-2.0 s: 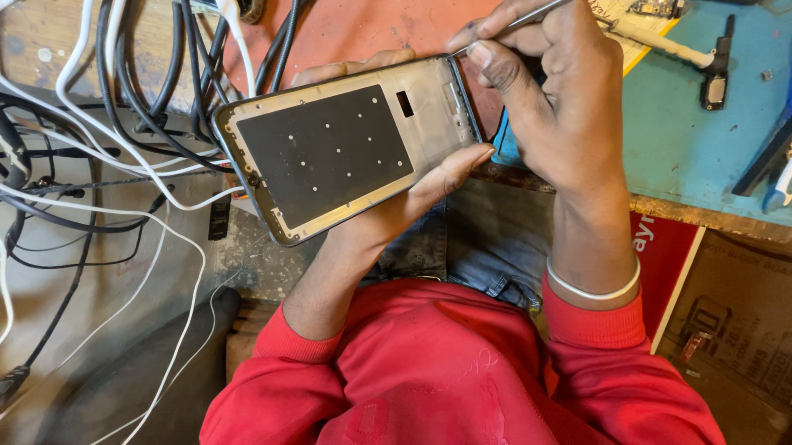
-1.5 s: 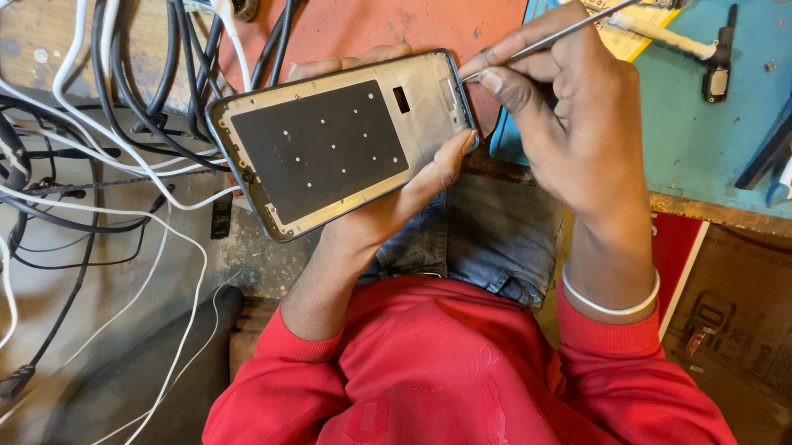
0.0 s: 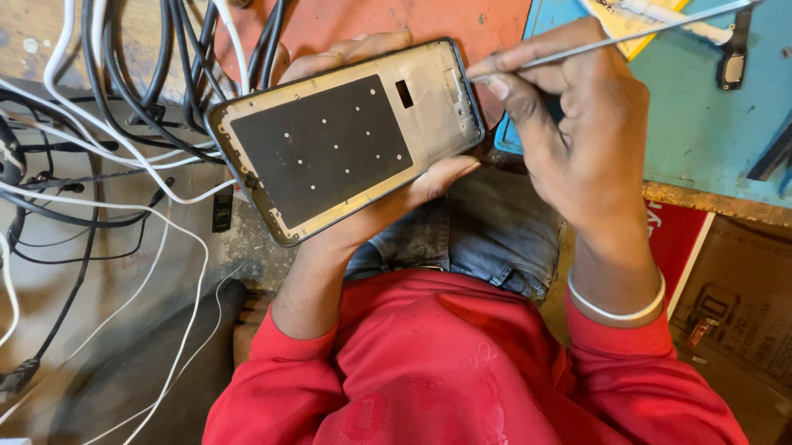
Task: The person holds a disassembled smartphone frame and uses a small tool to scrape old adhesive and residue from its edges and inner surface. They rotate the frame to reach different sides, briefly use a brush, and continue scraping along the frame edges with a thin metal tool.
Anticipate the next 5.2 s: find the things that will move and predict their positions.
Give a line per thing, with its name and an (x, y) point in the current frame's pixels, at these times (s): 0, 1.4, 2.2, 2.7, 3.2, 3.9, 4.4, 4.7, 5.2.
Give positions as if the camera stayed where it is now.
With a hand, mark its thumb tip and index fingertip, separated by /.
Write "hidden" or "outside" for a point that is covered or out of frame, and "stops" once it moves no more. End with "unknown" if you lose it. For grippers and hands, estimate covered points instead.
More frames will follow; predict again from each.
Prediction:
disassembled smartphone frame: (346, 137) (393, 158) (383, 150) (397, 153) (403, 153) (394, 153) (379, 167) (360, 133) (397, 48)
thin metal scraping tool: (613, 41) (612, 69) (611, 47) (620, 38) (622, 42) (617, 39) (617, 71) (629, 76) (599, 93)
left hand: (476, 159)/(407, 53) (476, 142)/(374, 106) (469, 150)/(344, 142) (467, 135)/(370, 126) (469, 145)/(378, 135) (475, 143)/(357, 151) (476, 162)/(352, 140) (451, 136)/(372, 45) (366, 50)/(373, 16)
right hand: (504, 77)/(529, 65) (494, 87)/(518, 78) (497, 61)/(519, 55) (509, 68)/(534, 60) (505, 73)/(533, 65) (503, 61)/(525, 51) (505, 77)/(526, 71) (513, 97)/(534, 83) (489, 107)/(512, 88)

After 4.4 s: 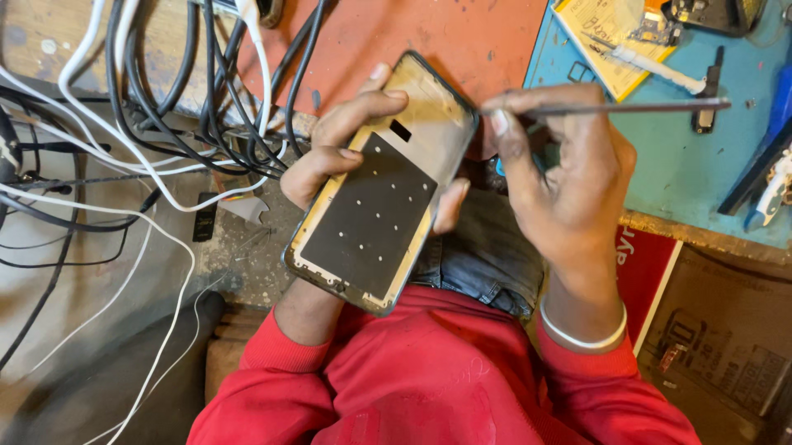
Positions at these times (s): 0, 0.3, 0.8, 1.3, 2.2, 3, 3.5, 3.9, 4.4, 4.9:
disassembled smartphone frame: (384, 183) (368, 149) (406, 73) (434, 69) (454, 102) (455, 123) (457, 153) (463, 166) (453, 204) (438, 241)
thin metal scraping tool: (609, 108) (618, 112) (591, 125) (586, 186) (610, 219) (607, 237) (652, 168) (659, 140) (655, 163) (613, 209)
left hand: (476, 182)/(361, 156) (454, 157)/(387, 68) (378, 72)/(385, 41) (388, 20)/(429, 25) (396, 28)/(457, 29) (385, 64)/(475, 76) (389, 111)/(431, 41) (395, 114)/(441, 54) (405, 143)/(442, 87) (393, 179)/(423, 181)
right hand: (506, 106)/(526, 101) (511, 124)/(533, 113) (488, 132)/(511, 116) (487, 174)/(507, 172) (515, 167)/(538, 168) (515, 186)/(537, 187) (544, 110)/(576, 114) (554, 82)/(592, 88) (536, 127)/(568, 130) (519, 176)/(537, 171)

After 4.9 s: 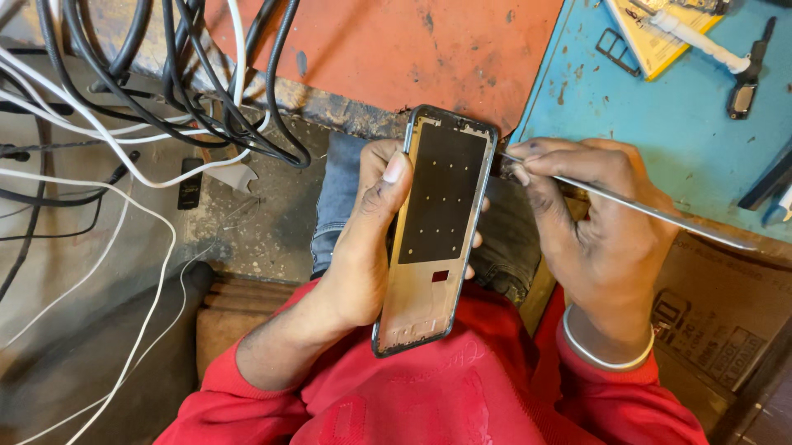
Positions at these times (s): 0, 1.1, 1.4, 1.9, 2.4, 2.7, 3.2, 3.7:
disassembled smartphone frame: (436, 229) (438, 219) (440, 220) (442, 220) (447, 224) (443, 223) (441, 224) (451, 225)
thin metal scraping tool: (629, 203) (634, 170) (634, 148) (643, 174) (648, 193) (639, 165) (631, 170) (638, 201)
left hand: (389, 160)/(421, 161) (403, 158)/(431, 169) (396, 159)/(436, 167) (398, 164)/(432, 171) (406, 181)/(434, 171) (395, 172)/(436, 169) (394, 172)/(435, 169) (407, 184)/(437, 174)
right hand: (527, 161)/(549, 157) (520, 131)/(549, 128) (528, 131)/(566, 122) (529, 142)/(558, 138) (528, 158)/(557, 156) (531, 139)/(569, 136) (519, 136)/(552, 136) (525, 157)/(552, 154)

